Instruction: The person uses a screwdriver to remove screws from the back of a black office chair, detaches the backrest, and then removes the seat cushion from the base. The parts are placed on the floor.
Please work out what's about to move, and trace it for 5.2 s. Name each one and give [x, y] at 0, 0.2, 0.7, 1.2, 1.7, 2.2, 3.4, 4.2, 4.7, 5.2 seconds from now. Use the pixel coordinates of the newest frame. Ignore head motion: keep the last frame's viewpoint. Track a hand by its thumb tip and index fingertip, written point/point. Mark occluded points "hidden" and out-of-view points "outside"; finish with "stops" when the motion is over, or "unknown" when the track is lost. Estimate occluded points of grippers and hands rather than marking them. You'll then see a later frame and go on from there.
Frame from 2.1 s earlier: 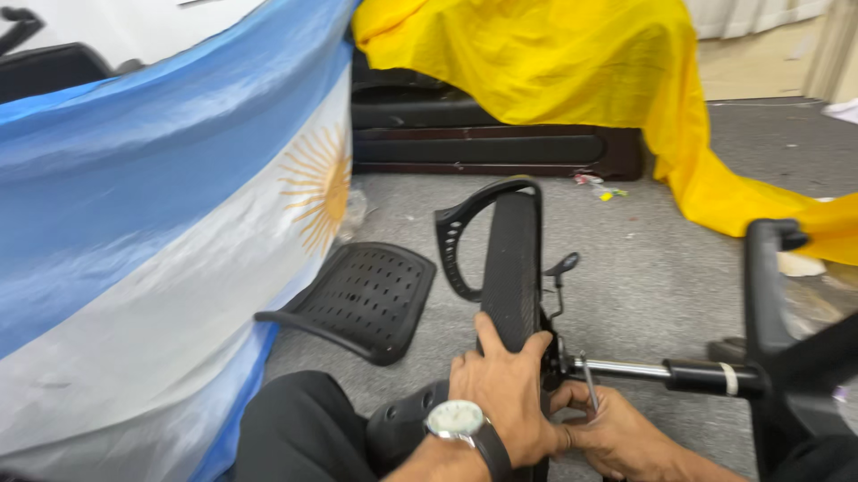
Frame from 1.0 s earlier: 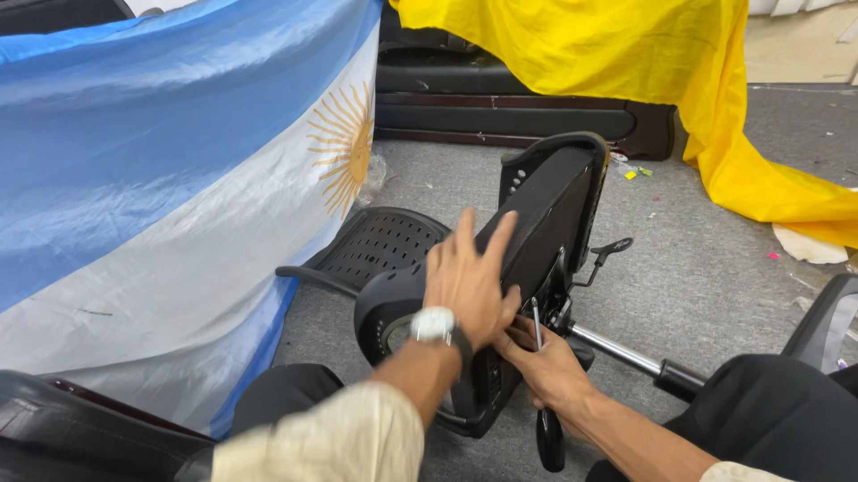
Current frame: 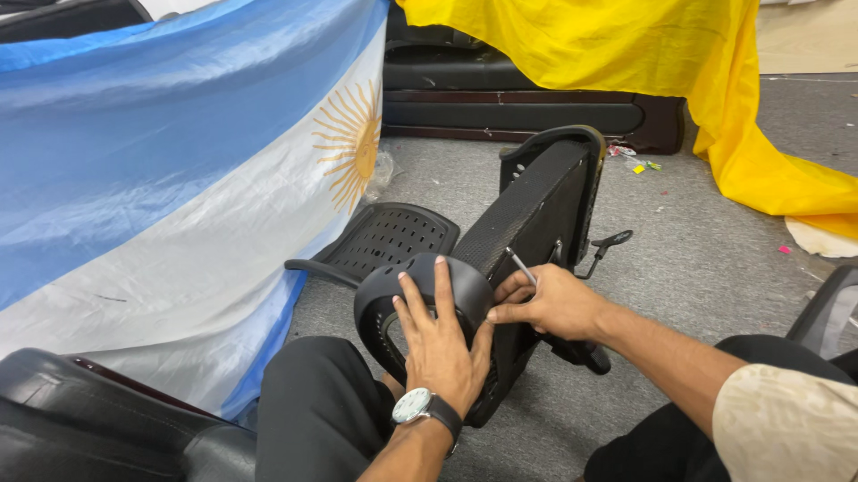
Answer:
black-handled screwdriver: [555, 305] [573, 337] [572, 360] [583, 332] [600, 326] [598, 309] [557, 306] [559, 318] [566, 324] [542, 328]
black office chair: [523, 268] [529, 265] [537, 268] [531, 261] [528, 256] [523, 253] [517, 236] [523, 245] [512, 223] [518, 225]
left hand: [492, 326]/[438, 254] [493, 328]/[433, 261] [504, 316]/[442, 311] [507, 299]/[450, 295] [514, 295]/[465, 294] [512, 308]/[462, 315] [485, 270]/[460, 258] [490, 296]/[448, 292] [476, 286]/[430, 280] [470, 273]/[418, 265]
right hand: [492, 318]/[500, 309] [520, 319]/[525, 322] [533, 311]/[529, 326] [564, 307]/[559, 288] [576, 299]/[571, 286] [562, 275]/[564, 289] [545, 272]/[549, 294] [543, 301]/[542, 302] [530, 292]/[528, 305] [517, 297]/[507, 316]

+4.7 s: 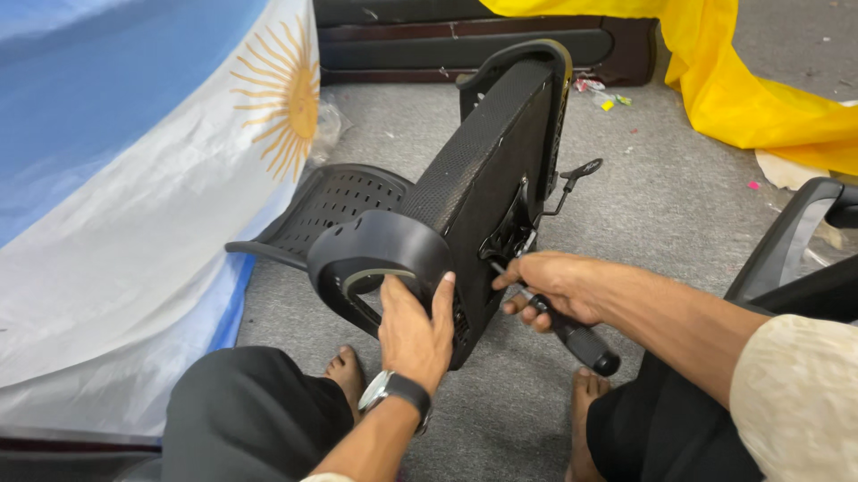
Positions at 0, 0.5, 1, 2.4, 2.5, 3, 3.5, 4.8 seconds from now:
black-handled screwdriver: [547, 312] [522, 318] [537, 328] [533, 327] [534, 330] [537, 327] [530, 332] [529, 334]
black office chair: [489, 204] [494, 204] [495, 221] [503, 222] [503, 221] [504, 221] [504, 223] [496, 221]
left hand: [450, 278]/[397, 270] [443, 261]/[383, 253] [444, 282]/[403, 275] [452, 290]/[414, 287] [451, 290]/[416, 287] [453, 289]/[423, 290] [456, 285]/[422, 285] [431, 301]/[411, 271]
right hand: [509, 279]/[505, 292] [496, 286]/[484, 306] [534, 327]/[521, 330] [523, 342]/[523, 311] [529, 348]/[529, 318] [528, 346]/[524, 317] [522, 335]/[513, 320] [541, 321]/[526, 358]

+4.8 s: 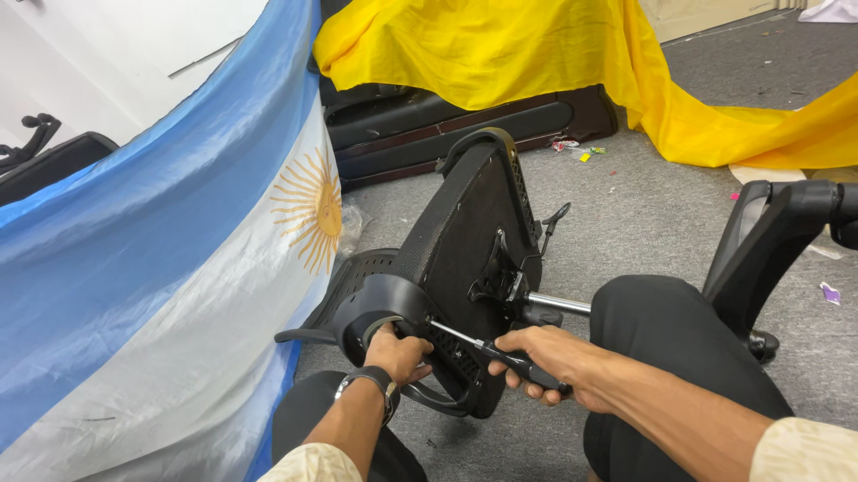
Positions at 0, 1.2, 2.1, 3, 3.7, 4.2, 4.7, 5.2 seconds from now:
black-handled screwdriver: [496, 353] [486, 342] [488, 337] [493, 338] [492, 343] [486, 343] [488, 335] [486, 333]
black office chair: [469, 268] [461, 257] stops
left hand: [428, 344]/[411, 324] [431, 333]/[378, 315] [432, 332]/[381, 314] [435, 341]/[385, 314] [433, 331]/[386, 312] [378, 276]/[399, 300] [378, 273]/[398, 300] [380, 274]/[393, 305]
right hand: [501, 341]/[499, 374] [492, 331]/[489, 352] [506, 325]/[494, 358] [505, 330]/[502, 349] [499, 338]/[491, 360] [501, 334]/[492, 355] [494, 333]/[488, 344] [498, 328]/[497, 348]

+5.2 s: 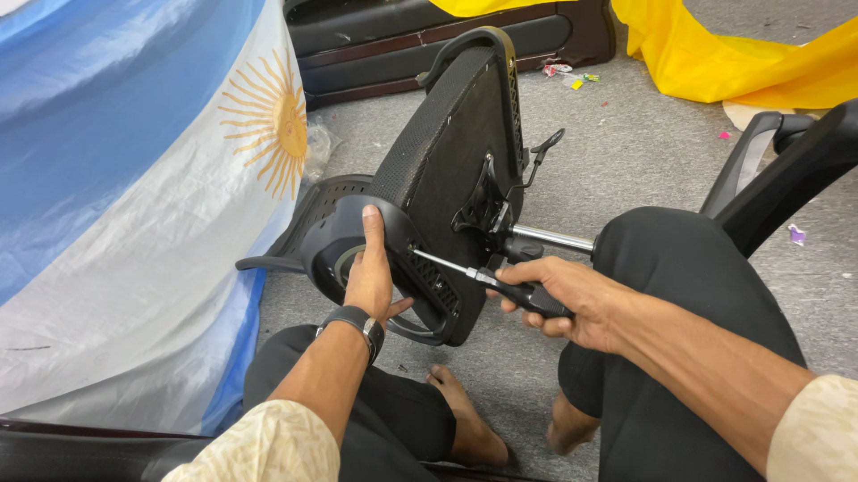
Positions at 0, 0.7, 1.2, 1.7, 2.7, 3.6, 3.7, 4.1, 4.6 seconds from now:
left hand: [365, 210]/[376, 247] [361, 213]/[369, 246] [360, 213]/[368, 243] [360, 211]/[368, 244] [349, 182]/[375, 225] [389, 217]/[371, 244] [389, 217]/[374, 250] [390, 215]/[372, 248] [391, 212]/[371, 242]
right hand: [502, 274]/[499, 296] [498, 275]/[495, 275] [495, 278]/[491, 289] [493, 275]/[491, 298] [500, 257]/[484, 298] [508, 273]/[495, 293] [505, 274]/[496, 281] [520, 256]/[502, 292] [509, 251]/[501, 265]

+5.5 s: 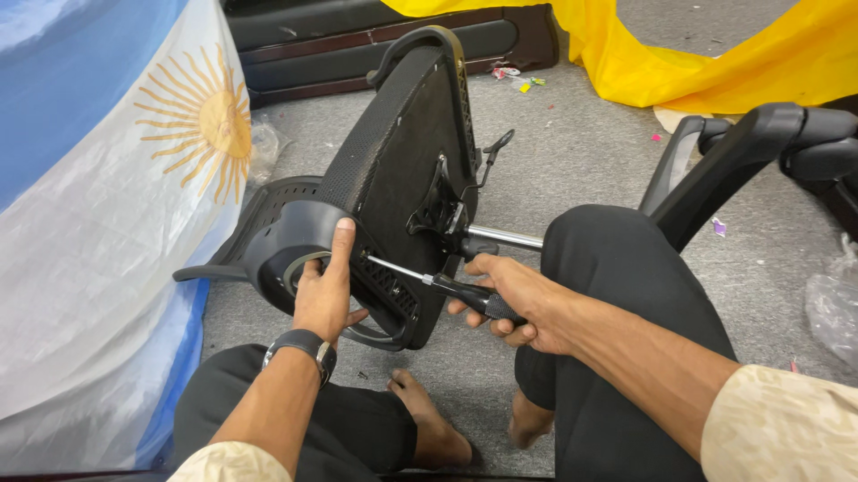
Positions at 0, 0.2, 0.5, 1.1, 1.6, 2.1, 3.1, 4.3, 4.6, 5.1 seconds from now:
right hand: [470, 268]/[457, 308] [460, 274]/[461, 295] [468, 262]/[462, 290] [464, 273]/[463, 288] [470, 273]/[468, 289] [477, 273]/[463, 302] [467, 267]/[470, 283] [474, 267]/[459, 302] [469, 266]/[470, 281] [476, 256]/[462, 279]

